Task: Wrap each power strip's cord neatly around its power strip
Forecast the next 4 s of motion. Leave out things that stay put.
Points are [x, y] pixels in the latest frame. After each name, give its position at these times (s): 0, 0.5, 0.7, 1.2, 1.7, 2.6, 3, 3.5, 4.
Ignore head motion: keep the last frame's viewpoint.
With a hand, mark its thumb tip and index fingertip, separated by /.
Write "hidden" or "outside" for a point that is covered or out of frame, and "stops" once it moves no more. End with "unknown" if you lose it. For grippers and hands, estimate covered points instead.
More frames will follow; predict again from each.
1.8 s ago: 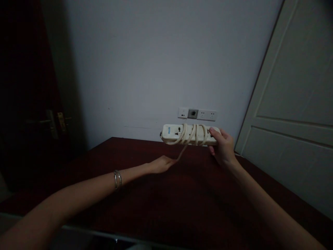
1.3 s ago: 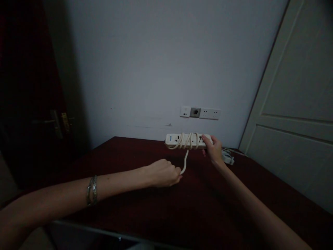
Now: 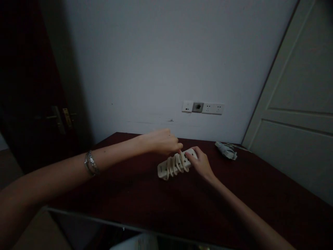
white power strip with cord: [177, 164] [177, 163] [176, 153] [180, 144] [176, 145] [173, 149] [172, 150] [173, 146] [174, 159]
left hand: [175, 151]/[175, 151] [181, 144]/[179, 148] [182, 138]/[180, 144] [187, 153]/[190, 151] [178, 144]/[184, 146] [175, 147]/[180, 151] [174, 147]/[177, 153] [177, 150]/[178, 149] [171, 148]/[174, 153]
right hand: [186, 153]/[188, 153] [192, 151]/[192, 152] [195, 142]/[194, 145] [196, 141]/[194, 144] [188, 147]/[189, 145] [181, 152]/[184, 151] [178, 155]/[182, 153] [180, 154]/[183, 147] [189, 157]/[185, 149]

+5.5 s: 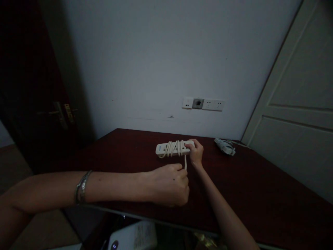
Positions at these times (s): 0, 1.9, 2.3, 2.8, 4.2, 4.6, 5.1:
white power strip with cord: [175, 148] [183, 141] [177, 148] [176, 151] [178, 147] [172, 150] [171, 151]
left hand: [187, 190]/[179, 188] [187, 156]/[185, 152] [187, 165]/[188, 159] [185, 163]/[184, 156] [181, 152]/[176, 142] [171, 150]/[173, 147] [173, 152]/[172, 153]
right hand: [189, 144]/[188, 143] [195, 142]/[193, 145] [190, 144]/[189, 146] [187, 145]/[187, 146] [179, 152]/[180, 146] [180, 152]/[181, 145] [181, 148]/[182, 143]

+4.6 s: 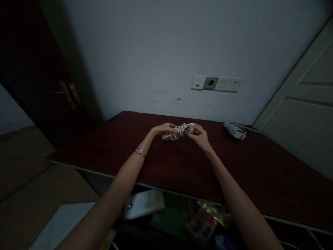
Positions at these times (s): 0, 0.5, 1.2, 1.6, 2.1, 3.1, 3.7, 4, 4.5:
white power strip with cord: [178, 131] [177, 132] [186, 129] [184, 126] [184, 124] [186, 127] [185, 127] [184, 128] [186, 125]
left hand: [177, 132]/[179, 129] [179, 133]/[178, 134] [188, 133]/[188, 129] [186, 131]/[184, 125] [185, 131]/[184, 122] [189, 133]/[188, 127] [187, 133]/[187, 128] [185, 134]/[187, 130] [190, 129]/[188, 124]
right hand: [186, 133]/[188, 127] [188, 130]/[190, 125] [195, 125]/[201, 117] [194, 127]/[197, 114] [194, 124]/[195, 120] [200, 122]/[201, 117] [195, 126]/[193, 120] [195, 128]/[193, 123] [196, 124]/[200, 117]

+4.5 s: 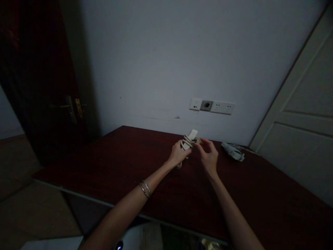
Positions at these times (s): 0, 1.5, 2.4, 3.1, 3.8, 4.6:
white power strip with cord: [186, 145] [180, 150] [183, 147] [181, 151] stops
left hand: [191, 150]/[188, 144] [181, 160]/[184, 147] [188, 154]/[186, 140] [189, 151]/[188, 142] [185, 147]/[185, 140] [186, 146]/[185, 139]
right hand: [197, 145]/[200, 138] [196, 150]/[193, 145] [194, 148]/[195, 137] [193, 150]/[195, 138] [192, 151]/[192, 140] [192, 151]/[191, 139]

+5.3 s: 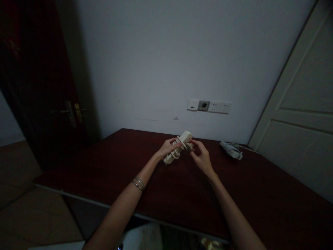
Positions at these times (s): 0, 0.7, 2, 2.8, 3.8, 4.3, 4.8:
white power strip with cord: [177, 147] [178, 146] [177, 146] [182, 144] [181, 146] [178, 147] [184, 141]
left hand: [182, 144]/[182, 140] [181, 143]/[180, 139] [183, 156]/[181, 136] [174, 153]/[174, 142] [172, 151]/[174, 140] [168, 148]/[172, 137] [174, 152]/[176, 144]
right hand: [191, 150]/[190, 141] [190, 150]/[190, 141] [190, 147]/[188, 147] [199, 144]/[193, 144] [199, 143]/[199, 139] [191, 150]/[190, 151] [195, 147]/[194, 148]

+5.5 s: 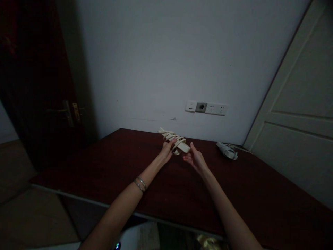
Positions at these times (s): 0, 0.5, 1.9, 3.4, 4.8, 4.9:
white power strip with cord: [175, 141] [171, 141] [168, 139] [173, 122] [182, 123] [183, 122]
left hand: [177, 138]/[177, 138] [170, 136]/[174, 137] [167, 135]/[171, 135] [175, 125]/[177, 122] [172, 125]/[174, 124] [171, 126]/[174, 126]
right hand: [190, 144]/[185, 150] [177, 157]/[175, 148] [190, 151]/[188, 145] [204, 113]/[196, 116] [191, 129]/[190, 128] [194, 126]/[194, 127]

